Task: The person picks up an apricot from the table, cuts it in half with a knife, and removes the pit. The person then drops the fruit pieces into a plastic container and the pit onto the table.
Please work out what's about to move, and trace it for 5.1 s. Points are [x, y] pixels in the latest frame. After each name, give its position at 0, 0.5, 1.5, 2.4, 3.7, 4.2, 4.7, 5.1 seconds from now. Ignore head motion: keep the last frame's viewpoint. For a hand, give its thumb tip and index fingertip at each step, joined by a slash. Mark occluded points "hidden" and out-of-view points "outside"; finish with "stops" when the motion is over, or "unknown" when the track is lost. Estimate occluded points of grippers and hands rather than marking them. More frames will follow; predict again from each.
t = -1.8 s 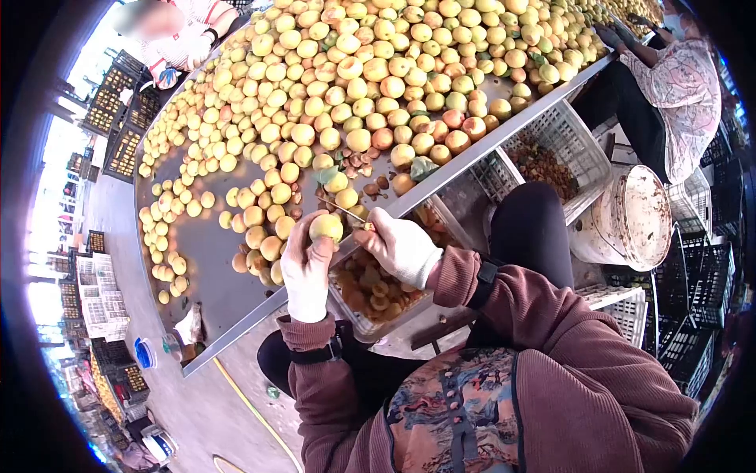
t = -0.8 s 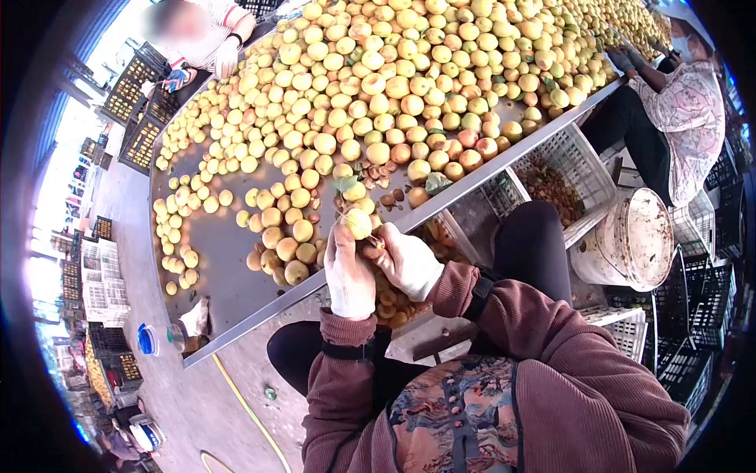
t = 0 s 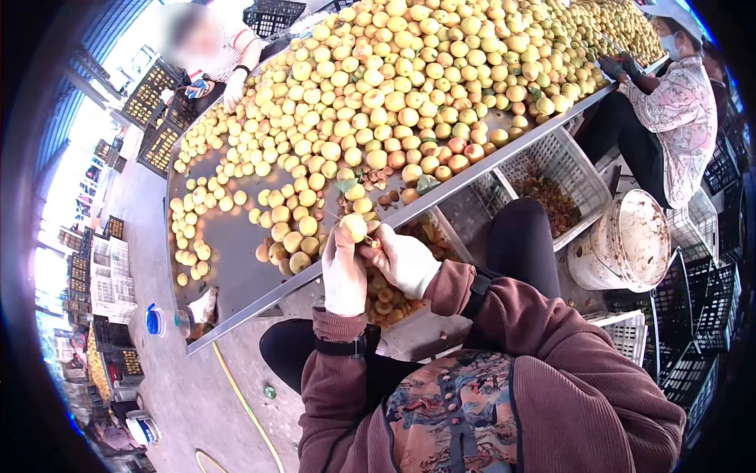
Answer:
curved knife with red handle: [365, 239] [367, 246] [394, 191] [400, 173] [351, 213] [392, 165] [411, 164] [405, 164]
yellow apricot: [352, 228] [356, 240] [379, 239] [361, 236] hidden hidden [366, 233] [356, 228]
left hand: [338, 229]/[356, 218] [347, 240]/[367, 225] [375, 247]/[366, 226] [353, 241]/[359, 229] [343, 236]/[352, 228] [353, 232]/[358, 227] [361, 242]/[348, 220] [351, 234]/[343, 216]
right hand: [362, 252]/[372, 232] [374, 259]/[383, 231] [385, 207]/[386, 215] [386, 187]/[386, 197] [331, 206]/[341, 209] [365, 164]/[365, 172] [388, 163]/[393, 186] [383, 159]/[387, 183]

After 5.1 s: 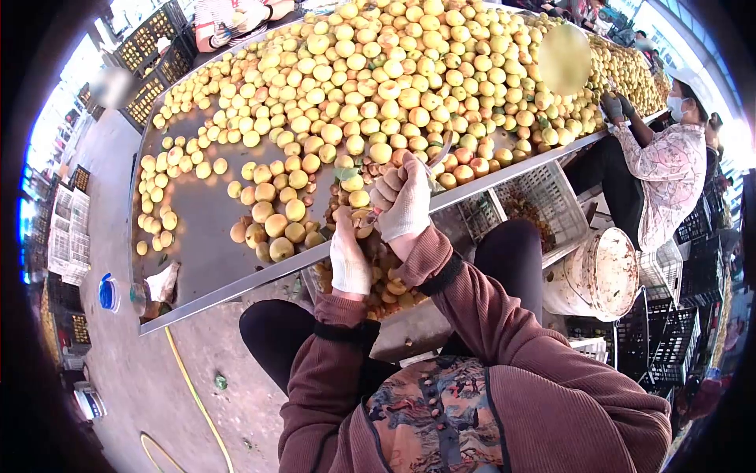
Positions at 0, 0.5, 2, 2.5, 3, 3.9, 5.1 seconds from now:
curved knife with red handle: [432, 164] [341, 209] [391, 157] [652, 221] [641, 217] [374, 217] [372, 208]
yellow apricot: [361, 222] [342, 223] hidden hidden hidden hidden hidden
yellow apricot: [352, 182] [352, 182] [352, 203] [330, 212] [374, 215] [354, 230] [355, 222]
green leaf: [345, 173] [345, 173] [357, 166] [644, 200] hidden hidden hidden
left hand: [355, 227]/[348, 206] [316, 206]/[350, 220] [346, 215]/[342, 195] [330, 216]/[348, 208] [375, 206]/[400, 201] [346, 237]/[362, 221] [369, 218]/[358, 207]
right hand: [410, 154]/[409, 180] [343, 222]/[347, 202] [371, 176]/[375, 187] [642, 212]/[639, 213] [634, 223]/[620, 224] [374, 241]/[378, 244] [376, 227]/[390, 219]

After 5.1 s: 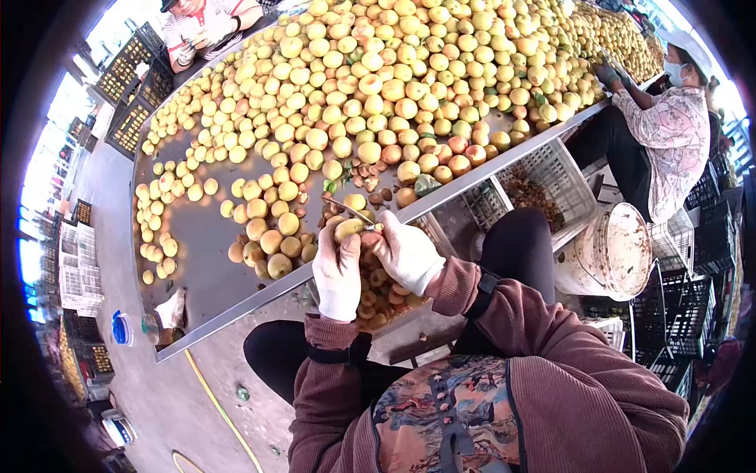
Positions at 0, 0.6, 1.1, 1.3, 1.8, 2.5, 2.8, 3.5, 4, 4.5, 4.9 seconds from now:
curved knife with red handle: [360, 219] [357, 240] [355, 251] [358, 246] [364, 248] [365, 243] [369, 216] [376, 229] [400, 212] [392, 223] [394, 217]
yellow apricot: [348, 232] [337, 238] [335, 239] [338, 237] [347, 239] [329, 243] [365, 237] [367, 268] [375, 263] [361, 270] [351, 260]
left hand: [356, 233]/[345, 221] [313, 248]/[336, 220] [318, 241]/[329, 217] [334, 245]/[338, 225] [334, 243]/[338, 220] [321, 246]/[338, 235] [356, 250]/[359, 227] [361, 266]/[357, 244] [353, 258]/[371, 257] [377, 262]/[369, 251] [362, 251]/[356, 244]
right hand: [367, 239]/[381, 227] [358, 266]/[364, 248] [350, 269]/[365, 248] [354, 266]/[369, 248] [359, 264]/[376, 252] [366, 260]/[381, 251] [364, 237]/[373, 242] [364, 252]/[375, 248] [399, 232]/[392, 238] [383, 244]/[385, 247] [381, 236]/[382, 240]

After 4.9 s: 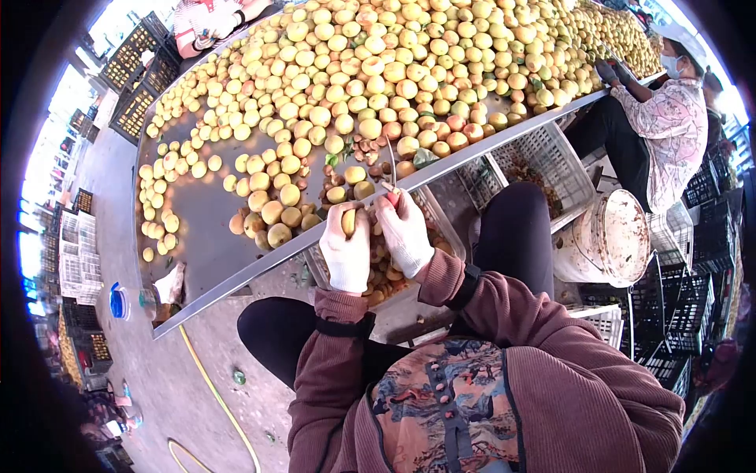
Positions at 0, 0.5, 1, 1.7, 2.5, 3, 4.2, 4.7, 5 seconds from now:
curved knife with red handle: [392, 181] [389, 146] [383, 150] [383, 174] [365, 191] [360, 205] [355, 207] [359, 206] [357, 214]
yellow apricot: [350, 221] [343, 217] [340, 209] hidden hidden hidden hidden hidden hidden
yellow apricot: [337, 194] [337, 194] [337, 194] [342, 188] [355, 214] [351, 218] [345, 193] [351, 196] [350, 199]
left hand: [360, 212]/[355, 206] [356, 205]/[361, 212] [354, 199]/[353, 193] [346, 189]/[337, 182] [349, 215]/[361, 202] [365, 216]/[358, 209] [331, 192]/[343, 179] [344, 196]/[356, 190] [334, 197]/[359, 189]
right hand: [379, 199]/[380, 204] [379, 161]/[383, 167] [372, 164]/[376, 173] [384, 192]/[381, 199] [373, 216]/[373, 221] [367, 222]/[380, 217] [357, 226]/[369, 214] stops

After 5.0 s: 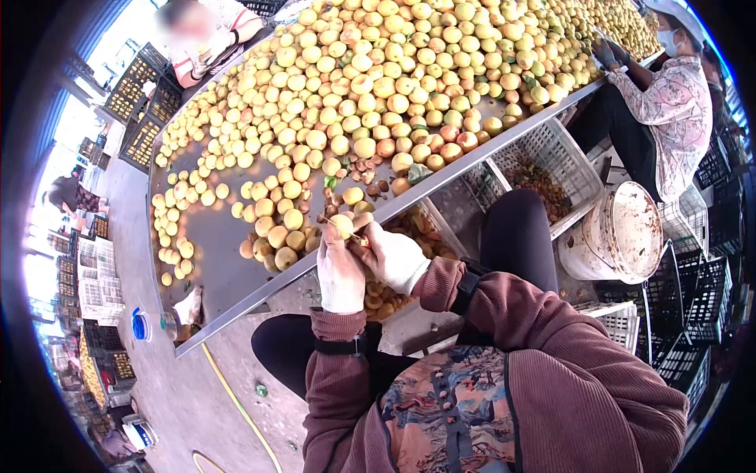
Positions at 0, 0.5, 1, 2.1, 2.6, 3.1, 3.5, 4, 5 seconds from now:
curved knife with red handle: [352, 236] [367, 195] [352, 230] [390, 170] [383, 158] [347, 129] [344, 188] [329, 194] [349, 220]
yellow apricot: [340, 226] [363, 225] [367, 254] [358, 247] [345, 236] [300, 208] [309, 220] hidden hidden
yellow apricot: [353, 195] [353, 195] [353, 195] [353, 195] [353, 195] [353, 195] [349, 202] [342, 213] [345, 216]
left hand: [323, 226]/[350, 214] [350, 229]/[365, 220] [377, 252]/[367, 232] [345, 242]/[346, 227] [347, 236]/[329, 215] [310, 202]/[309, 196] [320, 214]/[324, 211] [309, 229]/[336, 222] [322, 228]/[333, 206]
right hand: [357, 250]/[364, 230] [371, 219]/[379, 219] [361, 241]/[370, 233] [354, 174]/[362, 202] [358, 160]/[364, 186] [336, 142]/[345, 160] [337, 202]/[353, 186] [331, 212]/[328, 213] [357, 242]/[366, 243]

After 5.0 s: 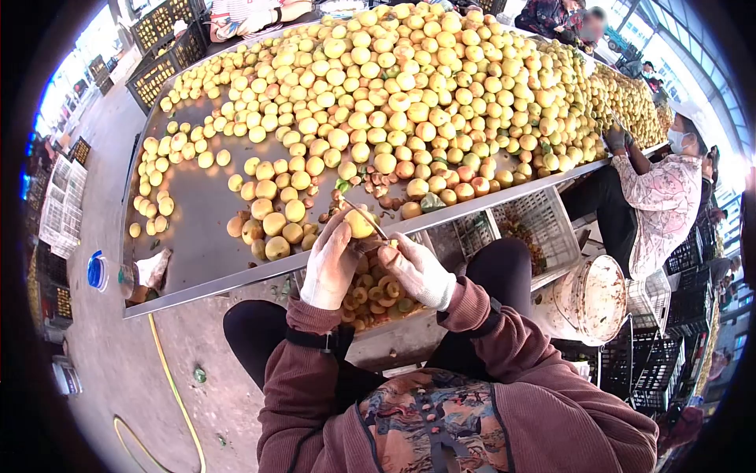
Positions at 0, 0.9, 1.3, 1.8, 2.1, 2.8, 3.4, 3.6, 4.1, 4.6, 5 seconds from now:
curved knife with red handle: [376, 228] [373, 231] [370, 232] [372, 245] [370, 251] [367, 222] [413, 199] [396, 208] [431, 177] [412, 161] [412, 121]
yellow apricot: [359, 223] [358, 221] [352, 215] [357, 227] [353, 233] [373, 250] [379, 240] [362, 245] [379, 249] [364, 233] [324, 198]
left hand: [348, 229]/[360, 210] [358, 226]/[360, 205] [354, 222]/[354, 207] [355, 228]/[370, 219] [342, 229]/[372, 232] [380, 256]/[375, 234] [374, 257]/[357, 227] [355, 240]/[369, 230] [378, 257]/[363, 227] [363, 235]/[354, 207] [324, 194]/[323, 188]
right hand: [381, 252]/[383, 256] [371, 254]/[379, 247] [368, 251]/[373, 244] [368, 257]/[376, 240] [372, 263]/[386, 232] [374, 239]/[387, 236] [405, 214]/[394, 222] [395, 221]/[392, 228] [401, 186]/[399, 208] [385, 161]/[384, 192] [399, 130]/[399, 148]

